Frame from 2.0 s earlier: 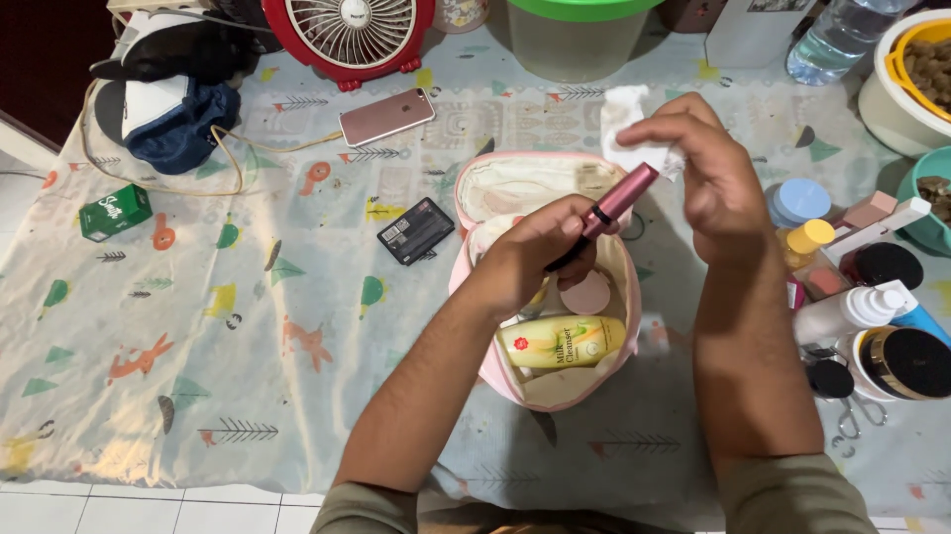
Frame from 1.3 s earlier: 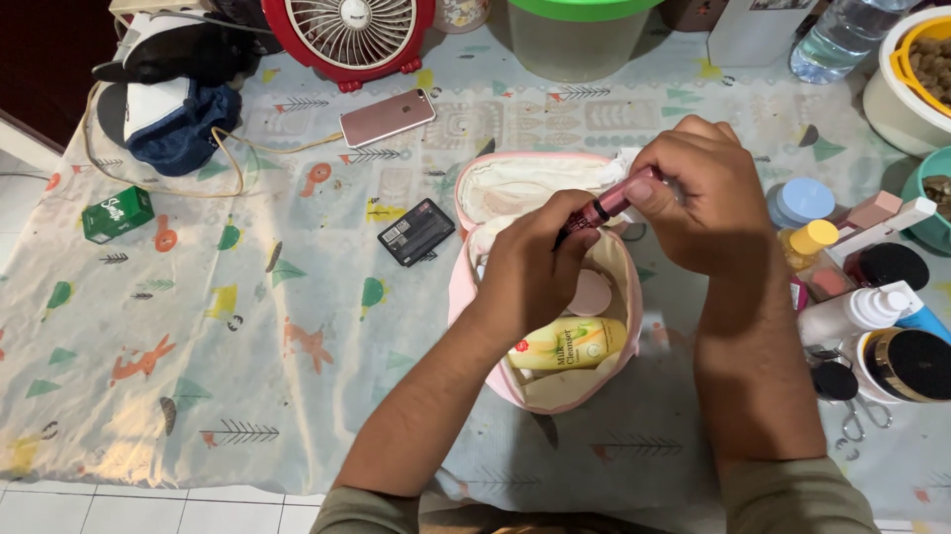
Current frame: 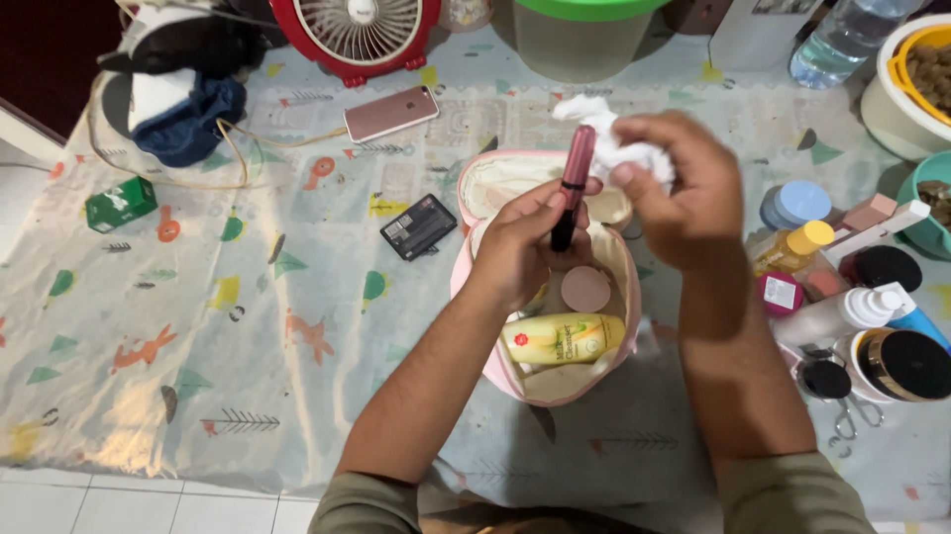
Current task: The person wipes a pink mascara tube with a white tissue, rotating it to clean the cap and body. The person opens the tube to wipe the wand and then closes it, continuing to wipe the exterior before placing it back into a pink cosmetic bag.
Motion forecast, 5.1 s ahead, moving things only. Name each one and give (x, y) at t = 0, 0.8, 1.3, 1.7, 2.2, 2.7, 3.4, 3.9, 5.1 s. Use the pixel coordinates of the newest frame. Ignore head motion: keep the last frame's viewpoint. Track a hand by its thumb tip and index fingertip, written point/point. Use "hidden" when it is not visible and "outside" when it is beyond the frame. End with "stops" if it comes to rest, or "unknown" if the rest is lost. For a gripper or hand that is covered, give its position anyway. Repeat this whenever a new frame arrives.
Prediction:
pink and black mascara tube: (572, 188) (550, 194) (562, 222) (588, 225) (606, 241) (611, 238) (601, 235) (600, 234) (590, 209)
crumpled white tissue: (617, 144) (559, 207) (607, 187) (629, 194) (668, 204) (652, 189) (640, 196) (653, 199) (644, 216)
left hand: (558, 194)/(587, 187) (533, 191)/(550, 156) (541, 208)/(575, 165) (576, 229)/(604, 172) (598, 273)/(618, 179) (596, 256)/(616, 181) (591, 256)/(604, 183) (595, 253)/(621, 184) (601, 245)/(597, 159)
right hand: (610, 164)/(618, 125) (562, 237)/(540, 215) (591, 219)/(581, 207) (607, 252)/(594, 229) (653, 224)/(672, 180) (645, 238)/(641, 216) (631, 255)/(638, 227) (637, 225)/(648, 202) (619, 223)/(636, 201)

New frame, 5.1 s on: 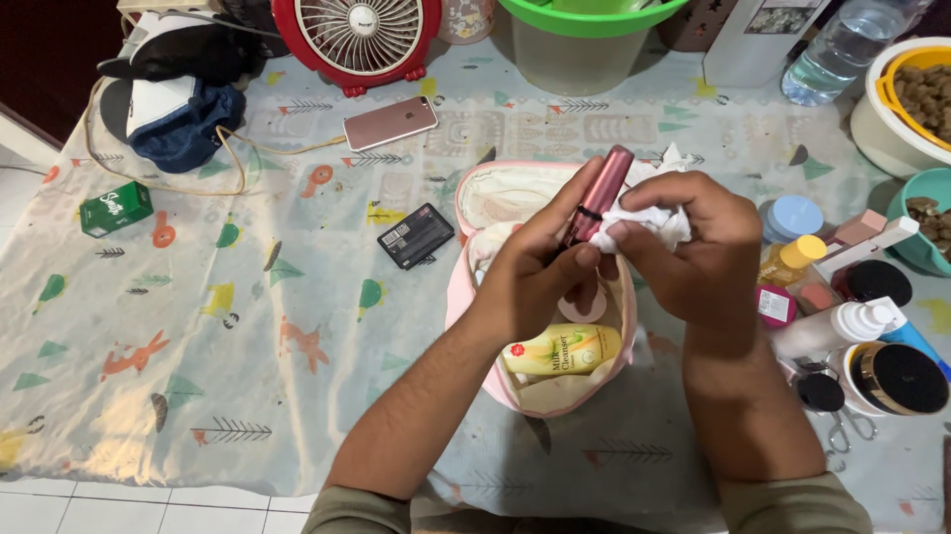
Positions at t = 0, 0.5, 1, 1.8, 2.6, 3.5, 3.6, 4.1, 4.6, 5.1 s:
pink and black mascara tube: (588, 217) (596, 212) (598, 213) (602, 216) (605, 223) (608, 244) (608, 244) (597, 226) (583, 228) (616, 283)
crumpled white tissue: (643, 224) (654, 216) (654, 216) (669, 214) (666, 221) (656, 229) (655, 233) (643, 257) (640, 281) (678, 241)
left hand: (600, 254)/(596, 165) (602, 280)/(606, 171) (599, 285)/(603, 176) (590, 276)/(598, 172) (596, 292)/(604, 171) (621, 327)/(624, 197) (620, 325)/(621, 199) (612, 304)/(606, 182) (595, 290)/(603, 188) (558, 287)/(643, 215)
right hand: (618, 231)/(636, 209) (624, 234)/(650, 214) (626, 236)/(648, 215) (632, 226)/(655, 212) (634, 235)/(653, 218) (636, 250)/(673, 246) (641, 252)/(678, 249) (650, 295)/(685, 288) (714, 318)/(674, 301) (683, 293)/(683, 268)

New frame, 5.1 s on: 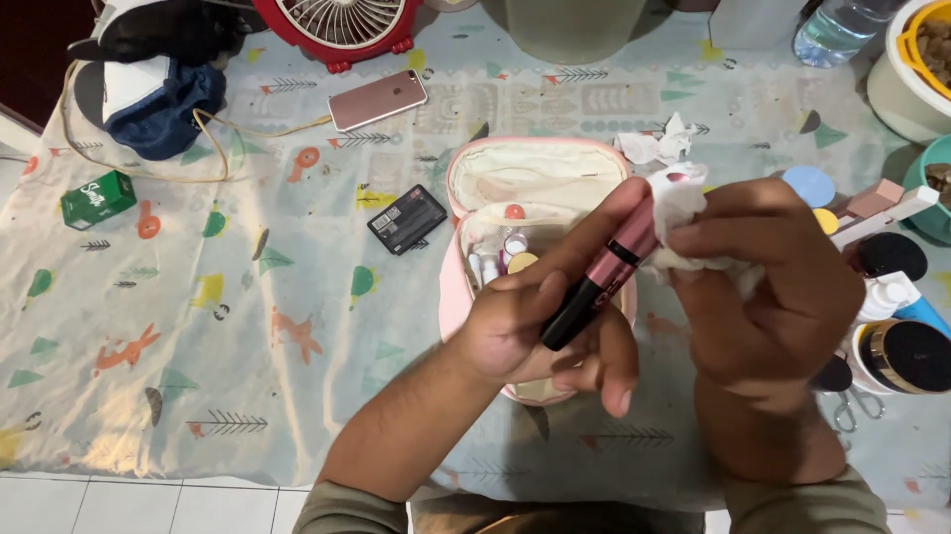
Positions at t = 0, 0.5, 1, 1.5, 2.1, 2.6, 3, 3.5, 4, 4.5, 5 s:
pink and black mascara tube: (609, 270) (620, 273) (638, 260) (622, 257) (622, 261) (599, 212) (580, 221) (610, 227) (637, 220) (629, 212) (625, 217)
crumpled white tissue: (679, 220) (679, 217) (709, 198) (687, 207) (691, 219) (623, 247) (620, 237) (668, 239) (712, 199) (670, 274) (653, 304)
left hand: (545, 278)/(640, 191) (573, 299)/(639, 203) (608, 306)/(652, 221) (590, 272)/(631, 183) (610, 320)/(630, 192) (608, 315)/(602, 165) (613, 299)/(594, 156) (607, 291)/(621, 192) (607, 314)/(629, 182) (625, 322)/(620, 183) (623, 333)/(622, 190)
right hand: (685, 277)/(685, 250) (682, 271)/(696, 249) (717, 233)/(734, 210) (690, 240)/(689, 214) (663, 262)/(680, 228) (615, 289)/(607, 258) (624, 275)/(610, 255) (672, 231)/(676, 203) (681, 212)/(697, 182) (655, 294)/(648, 260) (641, 324)/(625, 297)

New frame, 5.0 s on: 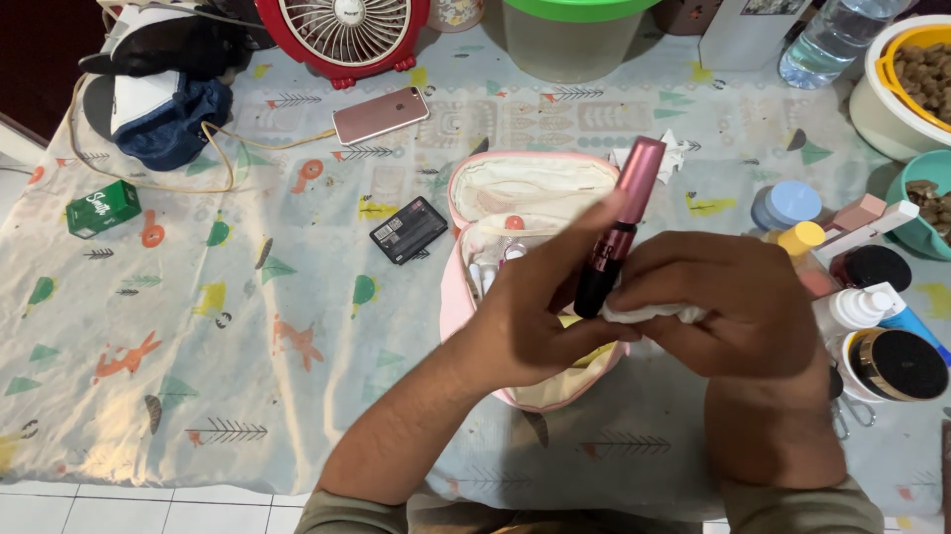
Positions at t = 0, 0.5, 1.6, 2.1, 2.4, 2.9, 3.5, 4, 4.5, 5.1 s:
pink and black mascara tube: (621, 230) (644, 249) (620, 221) (598, 200) (576, 188) (641, 213) (627, 219) (622, 246) (601, 243) (601, 233)
crumpled white tissue: (648, 311) (723, 220) (670, 247) (637, 250) (632, 275) (699, 247) (676, 268) (721, 259) (695, 272) (683, 247)
left hand: (620, 339)/(618, 205) (607, 322)/(655, 218) (591, 293)/(615, 197) (578, 274)/(603, 201) (570, 276)/(579, 186) (625, 324)/(627, 196) (593, 292)/(616, 206) (596, 278)/(625, 230) (566, 249)/(576, 222) (555, 263)/(546, 209)
right hand: (637, 330)/(621, 304) (703, 232)/(740, 213) (643, 251)/(664, 228) (605, 240)/(639, 224) (593, 334)/(589, 255) (651, 250)/(697, 236) (631, 273)/(647, 245) (667, 255)/(723, 226) (635, 284)/(665, 233) (624, 271)/(659, 227)

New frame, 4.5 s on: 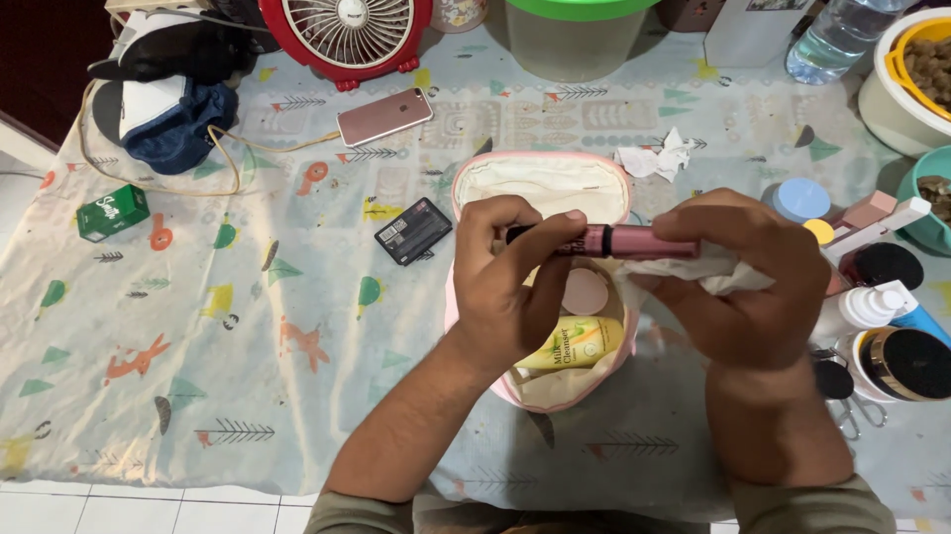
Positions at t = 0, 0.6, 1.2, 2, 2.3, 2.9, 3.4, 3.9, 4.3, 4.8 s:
pink and black mascara tube: (603, 240) (604, 230) (578, 250) (587, 278) (583, 280) (579, 280) (579, 284) (589, 295) (608, 307) (608, 303)
crumpled white tissue: (698, 270) (686, 244) (712, 251) (657, 305) (685, 311) (618, 353) (697, 328) (674, 340) (678, 298) (656, 276)
left hand: (568, 247)/(577, 220) (557, 261)/(547, 206) (585, 268)/(594, 228) (586, 290)/(582, 268) (608, 284)/(574, 276) (611, 281)/(579, 274) (619, 285)/(583, 281) (612, 300)/(591, 292) (622, 336)/(614, 305) (642, 335)/(604, 322)
right hand: (638, 281)/(667, 231) (627, 268)/(662, 225) (656, 244)/(678, 237) (620, 315)/(624, 283) (641, 323)/(659, 287) (616, 370)/(599, 333) (665, 343)/(670, 305) (631, 352)/(647, 321) (632, 319)/(646, 286) (619, 291)/(627, 267)

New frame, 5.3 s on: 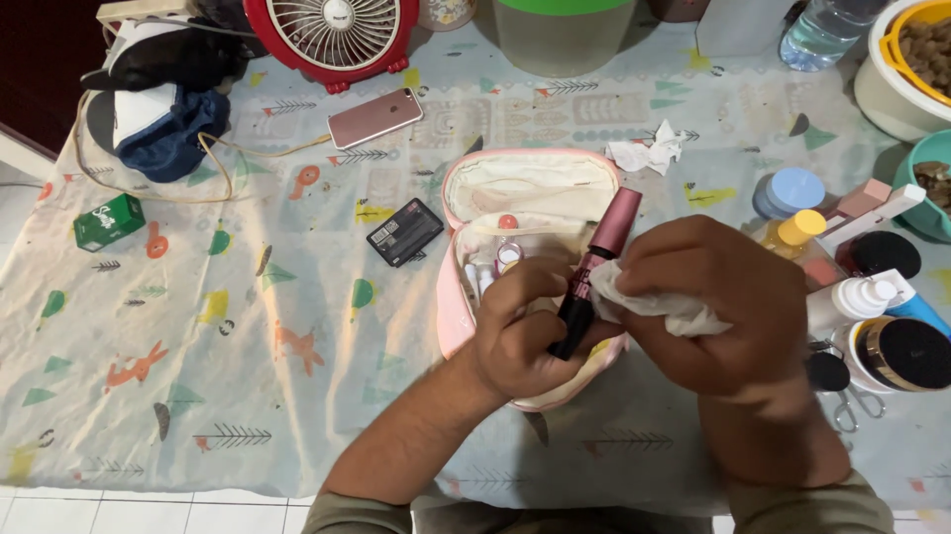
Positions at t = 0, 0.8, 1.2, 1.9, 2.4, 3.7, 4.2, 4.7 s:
pink and black mascara tube: (594, 270) (596, 203) (621, 234) (587, 219) (590, 223) (589, 256) (604, 277) (601, 283)
crumpled white tissue: (649, 303) (615, 269) (678, 243) (618, 270) (632, 267) (637, 243) (653, 232) (646, 235)
left hand: (617, 334)/(555, 327) (573, 272)/(569, 219) (601, 302)/(604, 211) (569, 284)/(571, 180) (578, 279)/(572, 173) (605, 316)/(578, 171) (609, 344)/(606, 198) (600, 322)/(602, 194)
right hand: (615, 319)/(629, 286) (585, 258)/(599, 248) (645, 229)/(673, 221) (583, 284)/(590, 246) (606, 281)/(596, 244) (603, 261)/(592, 225) (614, 248)/(617, 209) (608, 247)/(615, 208)

